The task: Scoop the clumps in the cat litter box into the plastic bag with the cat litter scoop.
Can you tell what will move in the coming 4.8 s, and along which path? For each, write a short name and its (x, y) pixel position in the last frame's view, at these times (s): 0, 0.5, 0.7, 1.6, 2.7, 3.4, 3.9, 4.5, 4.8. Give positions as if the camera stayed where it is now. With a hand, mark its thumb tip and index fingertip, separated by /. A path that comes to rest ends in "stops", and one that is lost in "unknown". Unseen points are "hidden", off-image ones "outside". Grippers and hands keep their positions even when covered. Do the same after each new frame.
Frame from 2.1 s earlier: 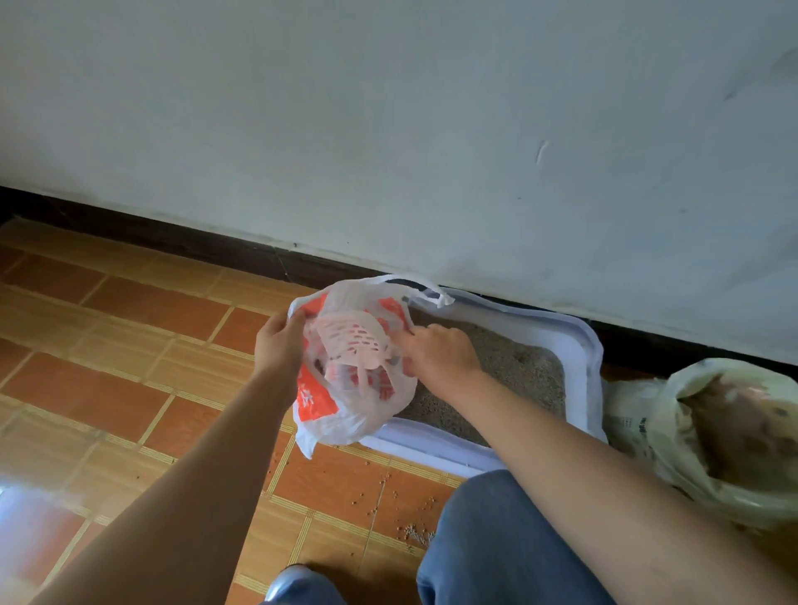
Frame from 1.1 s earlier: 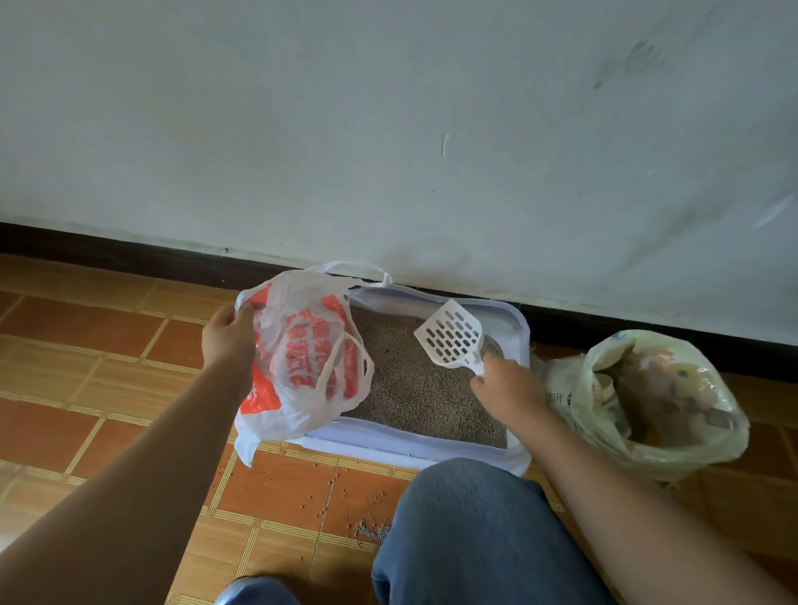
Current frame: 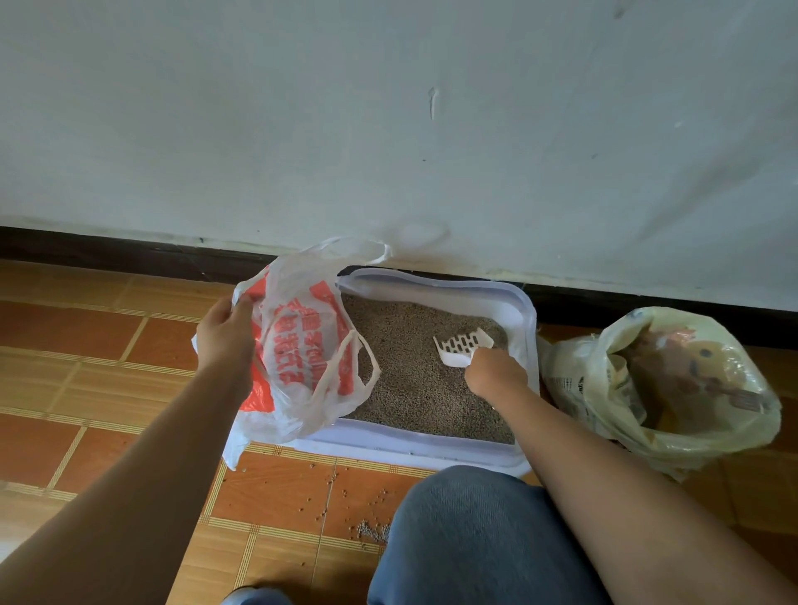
white plastic bag with red print: (303, 347) (295, 348) (295, 347) (282, 345) (277, 355) (270, 369) (261, 368) (240, 372) (230, 375)
white slotted litter scoop: (466, 354) (462, 353) (452, 351) (423, 392) (421, 336) (420, 332) (423, 316) (288, 353) (254, 356)
left hand: (254, 285)/(262, 293) (244, 285)/(251, 290) (238, 286)/(245, 291) (212, 288)/(225, 299) (207, 303)/(214, 314) (194, 322)/(214, 328) (176, 320)/(190, 324) (152, 319)/(169, 321) (143, 321)/(157, 327)
right hand: (480, 372)/(480, 367) (469, 367)/(476, 363) (465, 367)/(470, 359) (449, 395)/(451, 393) (440, 365)/(444, 352) (451, 357)/(447, 331) (447, 344)/(442, 333) (318, 359)/(333, 356) (303, 347)/(286, 332)

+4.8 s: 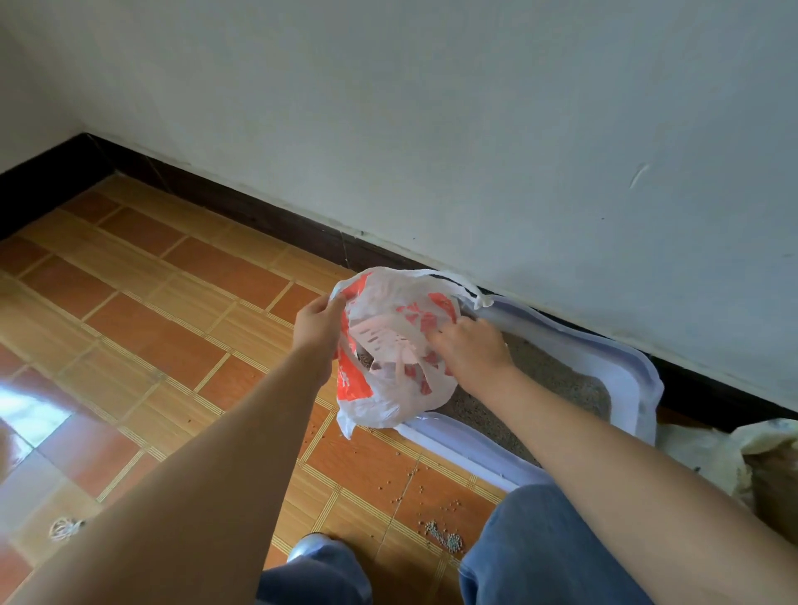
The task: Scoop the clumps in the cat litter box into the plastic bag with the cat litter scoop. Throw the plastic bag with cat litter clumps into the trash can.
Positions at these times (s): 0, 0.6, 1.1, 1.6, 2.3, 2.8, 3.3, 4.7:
white plastic bag with red print: (393, 349) (394, 339) (353, 324) (308, 319) (297, 316) (293, 323) (285, 316) (300, 271)
white slotted litter scoop: (409, 341) (463, 342) (527, 330) (435, 336) (413, 343) stops
left hand: (348, 286)/(353, 294) (336, 277)/(338, 285) (257, 273)/(275, 270) (211, 297)/(228, 291) (211, 288)/(230, 285) (199, 287)/(220, 281) (199, 275)/(219, 274) (318, 241)/(296, 219)
right hand: (445, 346)/(433, 329) (502, 362)/(491, 339) (552, 352)/(555, 351) (441, 350)/(450, 349) (395, 360)/(416, 372) (357, 301)/(367, 308) (341, 286)/(354, 284) (282, 54)/(252, 64)

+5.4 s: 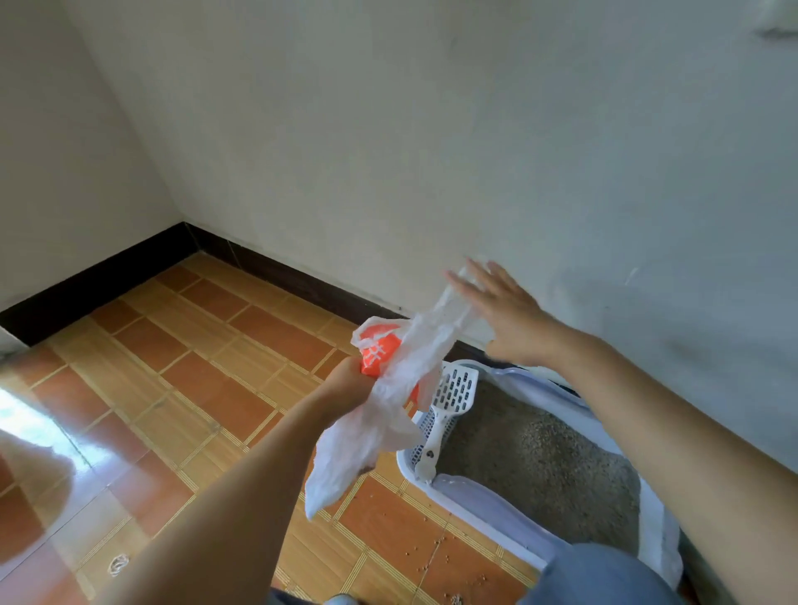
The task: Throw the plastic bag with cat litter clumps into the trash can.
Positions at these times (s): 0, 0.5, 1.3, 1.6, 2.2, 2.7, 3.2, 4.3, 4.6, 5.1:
white plastic bag with red print: (380, 393) (414, 414) (397, 431) (386, 427) (389, 395) (411, 348) (435, 376) (385, 411) (386, 413) (418, 415)
left hand: (384, 369)/(388, 378) (435, 418)/(440, 390) (407, 426)/(408, 415) (385, 383)/(384, 390) (347, 360)/(365, 358) (386, 330)/(396, 337) (398, 363)/(391, 363) (393, 359)/(405, 361) (392, 361)/(394, 357) (414, 373)/(418, 355)
right hand: (491, 336)/(446, 264) (466, 376)/(457, 385) (452, 399)/(449, 411) (432, 399)/(441, 407) (404, 401)/(396, 422) (389, 410)/(369, 419) (433, 396)/(433, 392) (410, 365)/(395, 364) (387, 386)/(398, 350) (417, 369)/(424, 342)

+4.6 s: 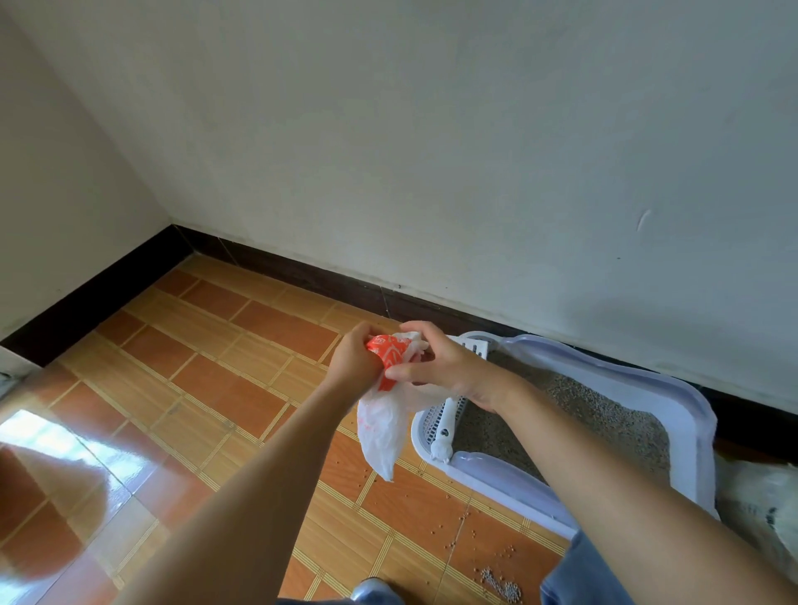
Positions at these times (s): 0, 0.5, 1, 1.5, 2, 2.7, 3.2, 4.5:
white plastic bag with red print: (389, 399) (423, 398) (431, 403) (437, 393) (400, 383) (342, 366) (323, 339) hidden
left hand: (390, 344)/(392, 339) (414, 354)/(417, 334) (423, 366)/(433, 367) (428, 356)/(435, 353) (393, 349)/(396, 339) (309, 345)/(328, 344) (274, 310)/(278, 290) unknown
right hand: (384, 372)/(395, 332) (417, 350)/(423, 319) (429, 348)/(420, 332) (431, 333)/(428, 318) (407, 332)/(390, 320) (350, 357)/(348, 352) (325, 323)/(319, 323) unknown

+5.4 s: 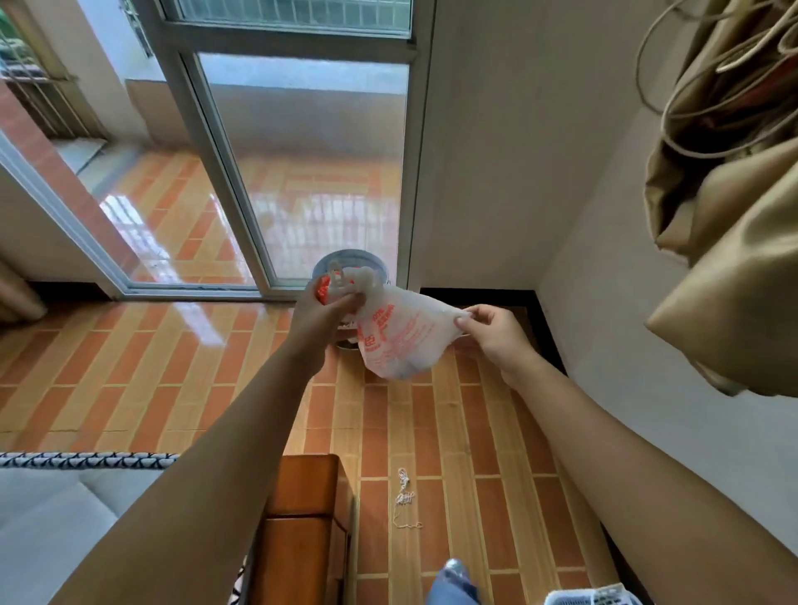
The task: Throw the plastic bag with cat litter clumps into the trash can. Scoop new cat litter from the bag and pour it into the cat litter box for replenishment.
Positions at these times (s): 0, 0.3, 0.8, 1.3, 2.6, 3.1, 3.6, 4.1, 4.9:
white plastic bag with red print: (394, 324) (377, 292) (371, 230) (344, 199) (342, 285) stops
left hand: (364, 297)/(350, 277) (347, 263)/(334, 249) (350, 204)/(336, 194) (319, 174)/(313, 166) (328, 269)/(323, 264) (328, 267)/(327, 264) (324, 200)/(325, 198) (328, 126)/(331, 122) (432, 147)/(440, 145)
right hand: (456, 316)/(453, 320) (428, 273)/(428, 278) (417, 206)/(413, 211) (381, 178)/(377, 179) (363, 279)/(359, 276) (367, 275)/(364, 277) (377, 202)/(376, 201) (392, 130)/(395, 128) (487, 163)/(496, 163)

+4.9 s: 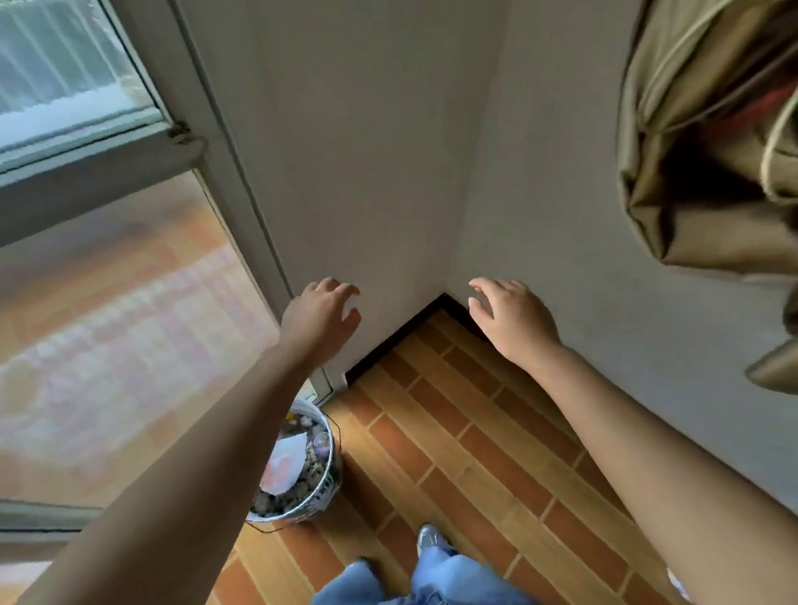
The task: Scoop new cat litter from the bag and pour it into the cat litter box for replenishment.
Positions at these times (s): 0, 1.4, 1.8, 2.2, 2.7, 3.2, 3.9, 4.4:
left hand: (357, 303)/(357, 284) outside outside outside outside outside outside outside
right hand: (473, 294)/(472, 278) outside outside outside outside outside outside outside

